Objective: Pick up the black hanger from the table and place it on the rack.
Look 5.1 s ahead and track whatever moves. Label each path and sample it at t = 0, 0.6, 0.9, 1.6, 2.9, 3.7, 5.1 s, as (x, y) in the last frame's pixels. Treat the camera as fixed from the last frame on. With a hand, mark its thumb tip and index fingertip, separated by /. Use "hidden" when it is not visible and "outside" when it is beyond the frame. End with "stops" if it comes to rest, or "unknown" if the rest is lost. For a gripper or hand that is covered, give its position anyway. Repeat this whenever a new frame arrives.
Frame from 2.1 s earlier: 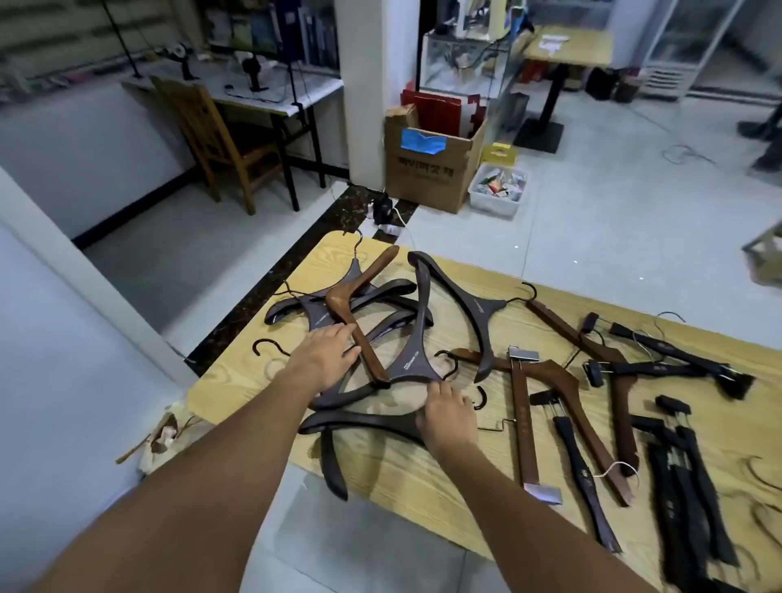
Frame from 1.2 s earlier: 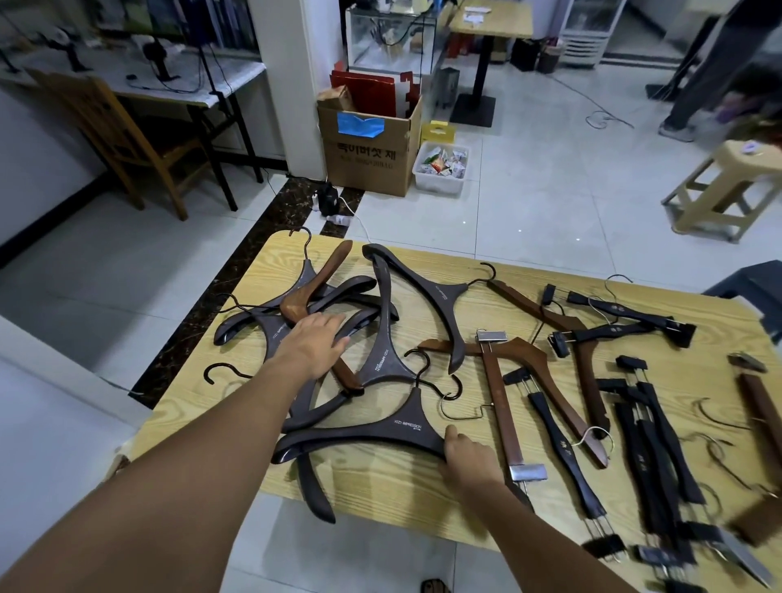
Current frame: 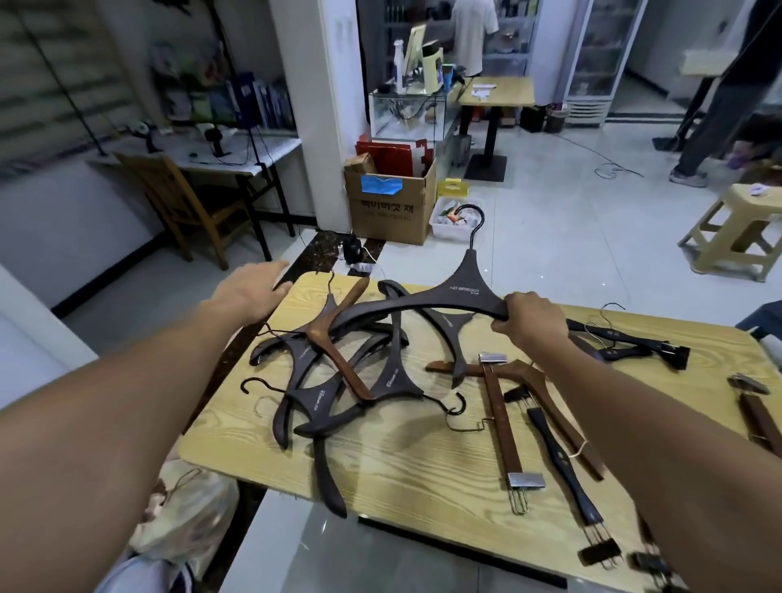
black wide-shoulder hanger: (464, 292) (468, 244) (502, 236) (487, 235) (504, 216) (511, 162) outside
black wide-shoulder hanger: (448, 325) (448, 325) (448, 325) (448, 322) (459, 289) (444, 232) outside
left hand: (289, 281)/(284, 260) (359, 320)/(351, 307) (421, 315)/(420, 300) (435, 307)/(441, 292) (434, 280)/(433, 273) (429, 245)/(417, 227) outside
right hand: (497, 321)/(512, 313) (475, 283)/(491, 285) (503, 272)/(519, 271) (497, 273)/(508, 275) (515, 258)/(524, 263) (523, 201)/(536, 186) (37, 386)/(70, 323)

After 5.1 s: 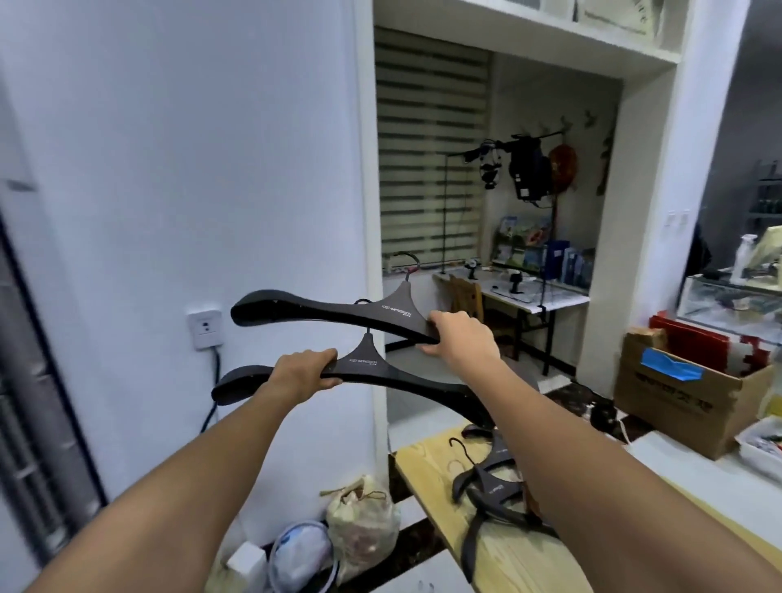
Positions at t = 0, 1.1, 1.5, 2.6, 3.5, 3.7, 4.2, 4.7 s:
black wide-shoulder hanger: (395, 313) (155, 355) (9, 487) outside outside outside outside outside
black wide-shoulder hanger: (364, 364) (83, 466) outside hidden hidden hidden hidden hidden
left hand: (340, 373)/(327, 362) (25, 516)/outside outside unknown
right hand: (420, 342)/(433, 331) (193, 377)/(200, 366) (61, 500)/(74, 478) outside outside outside outside outside

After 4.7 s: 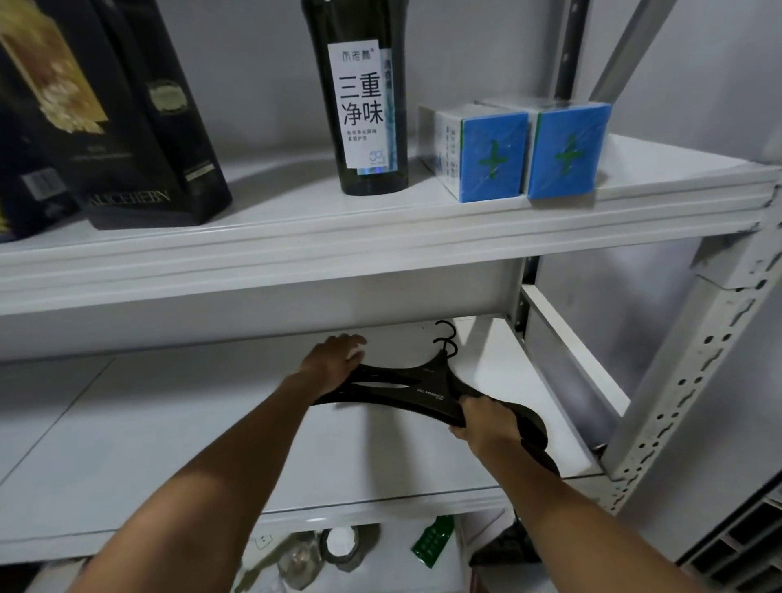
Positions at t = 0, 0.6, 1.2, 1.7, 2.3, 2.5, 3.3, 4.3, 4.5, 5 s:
black wide-shoulder hanger: (428, 395) (430, 400) (432, 390) (433, 385) (447, 417) (447, 417) (447, 417) hidden hidden hidden
left hand: (361, 351)/(364, 339) (405, 411)/(395, 369) (408, 402)/(394, 370) (410, 400)/(393, 361) (443, 353)/(441, 321) (504, 356)/(505, 324) unknown
right hand: (453, 423)/(464, 408) (453, 436)/(461, 402) (460, 402)/(467, 365) (460, 394)/(470, 361) (498, 358)/(510, 328) (551, 361)/(566, 336) unknown

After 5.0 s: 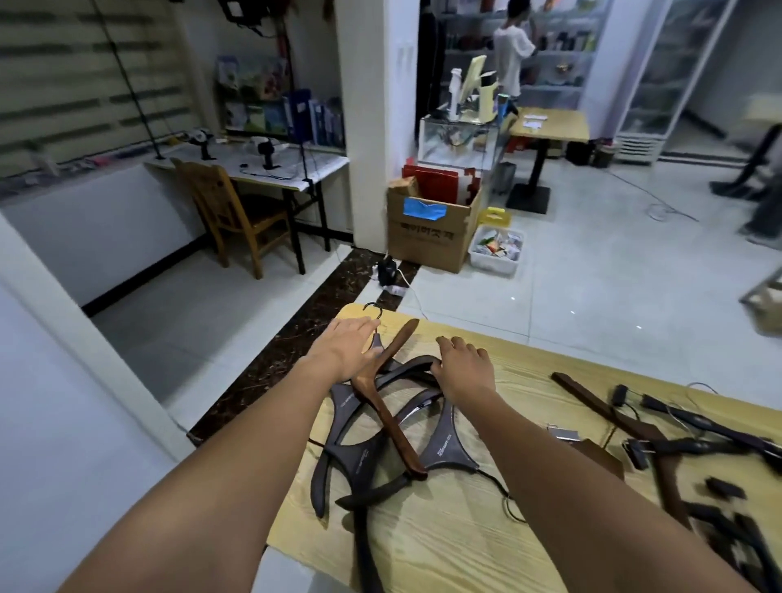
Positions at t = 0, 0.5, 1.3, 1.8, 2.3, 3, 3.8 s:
black wide-shoulder hanger: (446, 449) (446, 449) (447, 442) (454, 426) (481, 354) (289, 306) (241, 310)
left hand: (381, 345)/(378, 315) (441, 368)/(450, 342) (444, 407)/(461, 385) (448, 391)/(449, 366) (438, 344)/(414, 329) (256, 322)/(222, 338) (213, 336)/(185, 362)
right hand: (438, 356)/(441, 337) (480, 376)/(490, 354) (494, 400)/(502, 368) (513, 374)/(511, 362) (526, 313)/(521, 301) (425, 330)/(425, 320) (396, 406)/(392, 389)

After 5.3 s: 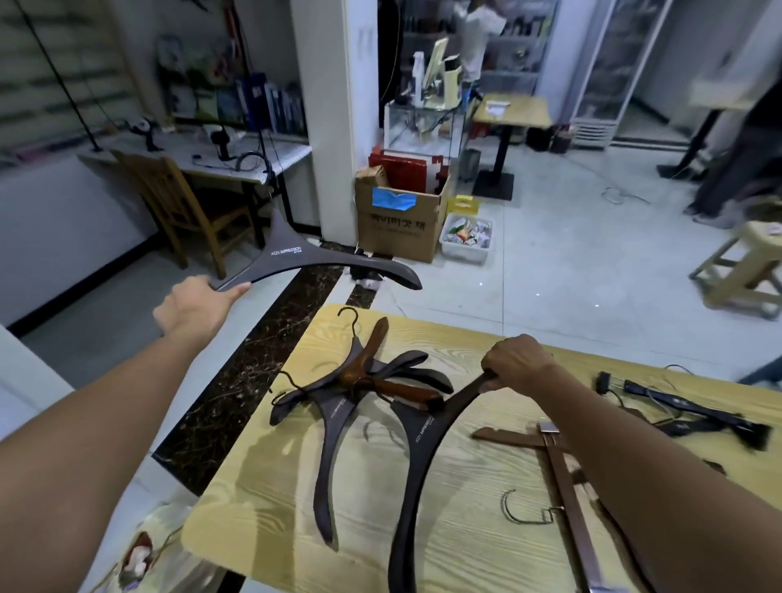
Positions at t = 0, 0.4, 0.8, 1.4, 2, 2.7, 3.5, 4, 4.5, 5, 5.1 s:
black wide-shoulder hanger: (285, 249) (316, 234) (232, 205) outside hidden hidden hidden hidden hidden hidden hidden
black slim curved hanger: (423, 427) (423, 398) (346, 376) (164, 350) outside hidden hidden hidden hidden hidden hidden
left hand: (250, 279)/(221, 297) (278, 264)/(246, 279) (176, 237)/(144, 263) outside unknown
right hand: (474, 385)/(496, 373) (496, 362)/(515, 350) (429, 342)/(449, 328) (279, 295)/(316, 272) outside/(31, 405) unknown

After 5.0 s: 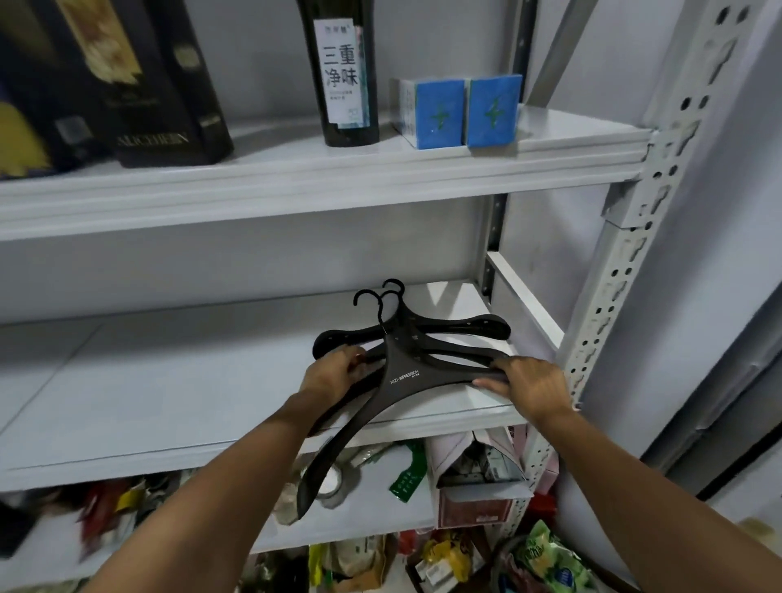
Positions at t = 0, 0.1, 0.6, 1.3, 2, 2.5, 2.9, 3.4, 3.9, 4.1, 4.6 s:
black slim curved hanger: (402, 374) (381, 368) (246, 349) (175, 342) (229, 326) (227, 331) (227, 331) (227, 331) hidden hidden hidden
left hand: (364, 362)/(364, 353) (342, 346)/(346, 336) (187, 330)/(180, 304) (134, 305)/(131, 278) (147, 307)/(147, 286) (161, 294)/(161, 270) (243, 279)/(249, 248) (430, 299)/(439, 253) outside unknown
right hand: (470, 370)/(496, 370) (450, 368)/(471, 358) (315, 343)/(343, 335) (227, 340)/(257, 339) (276, 333)/(298, 333) (259, 328)/(277, 306) (296, 299)/(305, 271) (476, 309)/(490, 274) outside unknown

